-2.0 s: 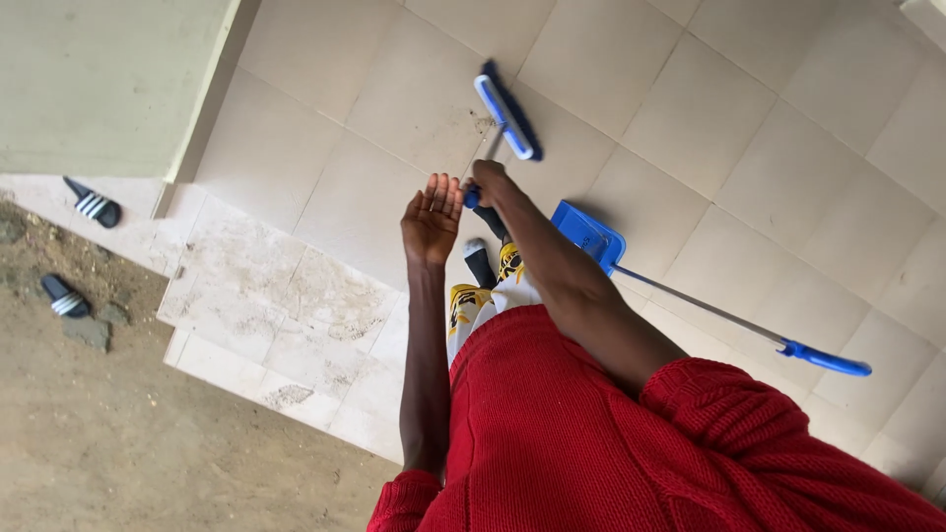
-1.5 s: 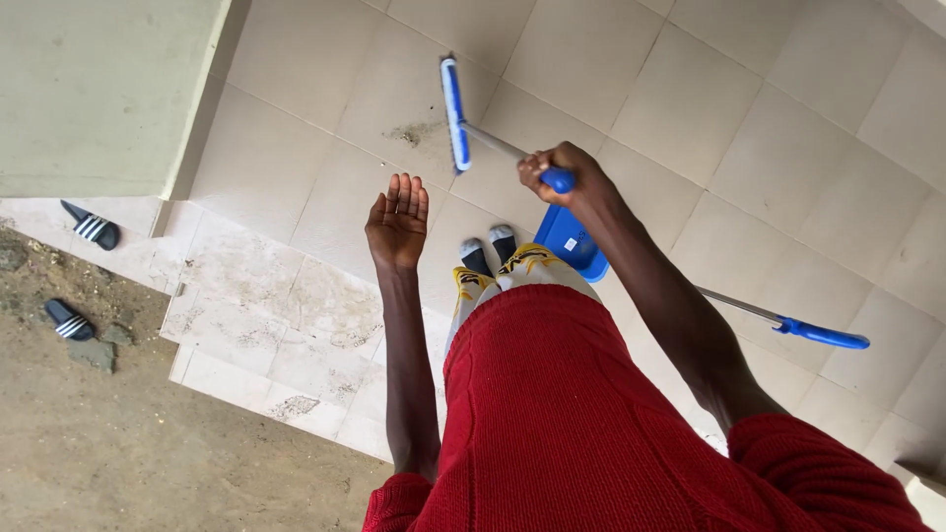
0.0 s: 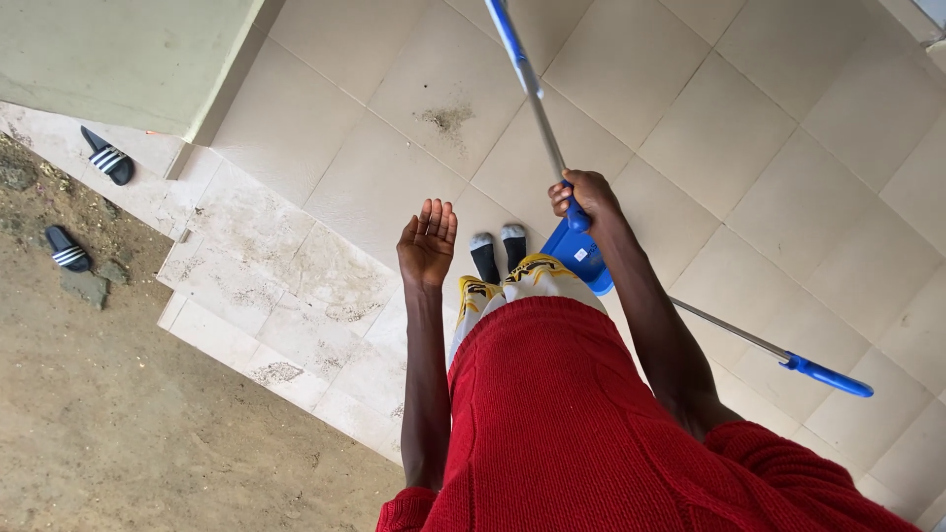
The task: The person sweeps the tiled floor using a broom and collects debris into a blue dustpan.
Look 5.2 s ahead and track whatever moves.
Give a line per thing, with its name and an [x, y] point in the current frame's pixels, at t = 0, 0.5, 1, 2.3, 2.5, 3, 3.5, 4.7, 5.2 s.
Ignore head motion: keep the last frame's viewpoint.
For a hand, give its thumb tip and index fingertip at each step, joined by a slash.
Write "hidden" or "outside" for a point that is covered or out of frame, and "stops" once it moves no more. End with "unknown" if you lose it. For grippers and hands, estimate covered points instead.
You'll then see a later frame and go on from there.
blue and white broom with metal handle: [538, 109] [562, 161] [523, 91] [426, 106] [457, 159] [362, 84] [336, 196] [436, 199] [445, 200]
left hand: [415, 218]/[428, 202] [425, 206]/[441, 191] [431, 189]/[447, 176] [394, 207]/[401, 187] [395, 217]/[401, 197] [354, 255]/[357, 234] [334, 328]/[334, 308] [413, 318]/[402, 306] [502, 297]/[488, 286]
right hand: [563, 169]/[567, 180] [534, 199]/[537, 203] [529, 161]/[535, 166] [490, 156]/[492, 157] [528, 203]/[523, 200] [402, 130]/[405, 137] [409, 217]/[409, 210] [508, 143]/[505, 142] [511, 135]/[512, 137]

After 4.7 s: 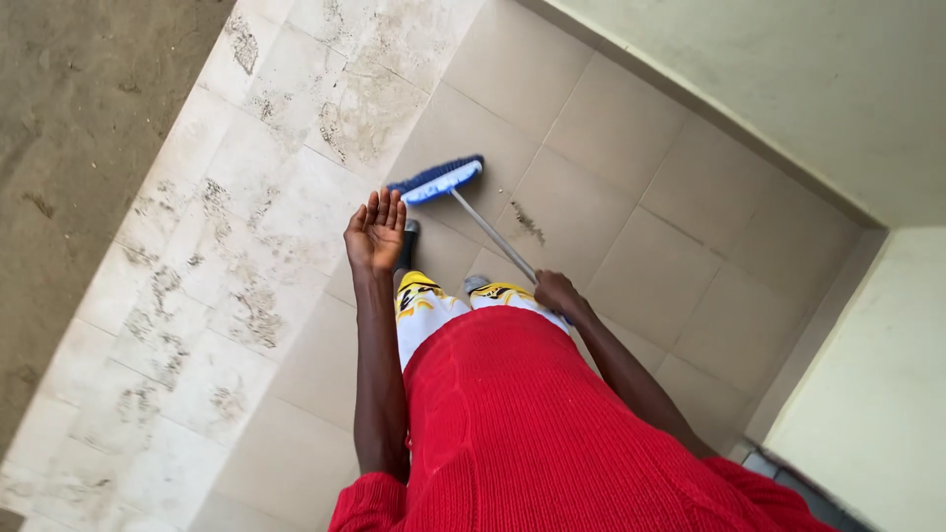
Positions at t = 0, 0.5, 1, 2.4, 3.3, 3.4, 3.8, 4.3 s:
blue and white broom with metal handle: [479, 220] [480, 229] [524, 281] [545, 288] [627, 211] [618, 202] [643, 240] [646, 253]
left hand: [362, 206]/[374, 194] [396, 296]/[406, 280] [390, 331]/[399, 314] [577, 411]/[583, 395] [660, 343]/[662, 324] [663, 349]/[666, 331] [664, 341]/[667, 323] [640, 366]/[644, 350]
right hand: [537, 283]/[537, 280] [545, 285]/[543, 286] [610, 323]/[601, 311] [611, 297]/[612, 295] [700, 206]/[704, 208] [677, 208]/[680, 211] [706, 254]/[706, 251] [721, 263]/[722, 262]

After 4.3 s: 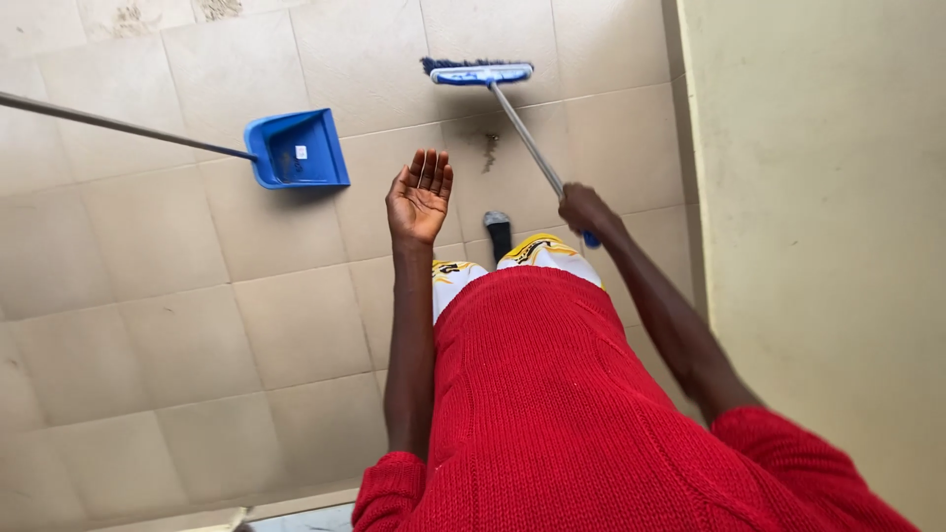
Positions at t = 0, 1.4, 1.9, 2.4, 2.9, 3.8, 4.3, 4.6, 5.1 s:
blue and white broom with metal handle: [519, 127] [552, 82] [491, 158] [471, 185] [510, 209] [522, 124] [492, 82] [469, 89] [472, 83]
left hand: [405, 166]/[420, 150] [426, 139]/[446, 125] [410, 120]/[432, 122] [396, 133]/[417, 141] [463, 83]/[480, 96] [569, 1]/[568, 23] outside/[541, 8] outside outside
right hand: [563, 201]/[566, 207] [596, 155]/[600, 165] [479, 253]/[487, 256] [464, 259]/[458, 266] [461, 265]/[452, 267] [440, 110]/[431, 107] [407, 43]/[396, 39] [397, 44]/[388, 40] [424, 13]/[426, 29]

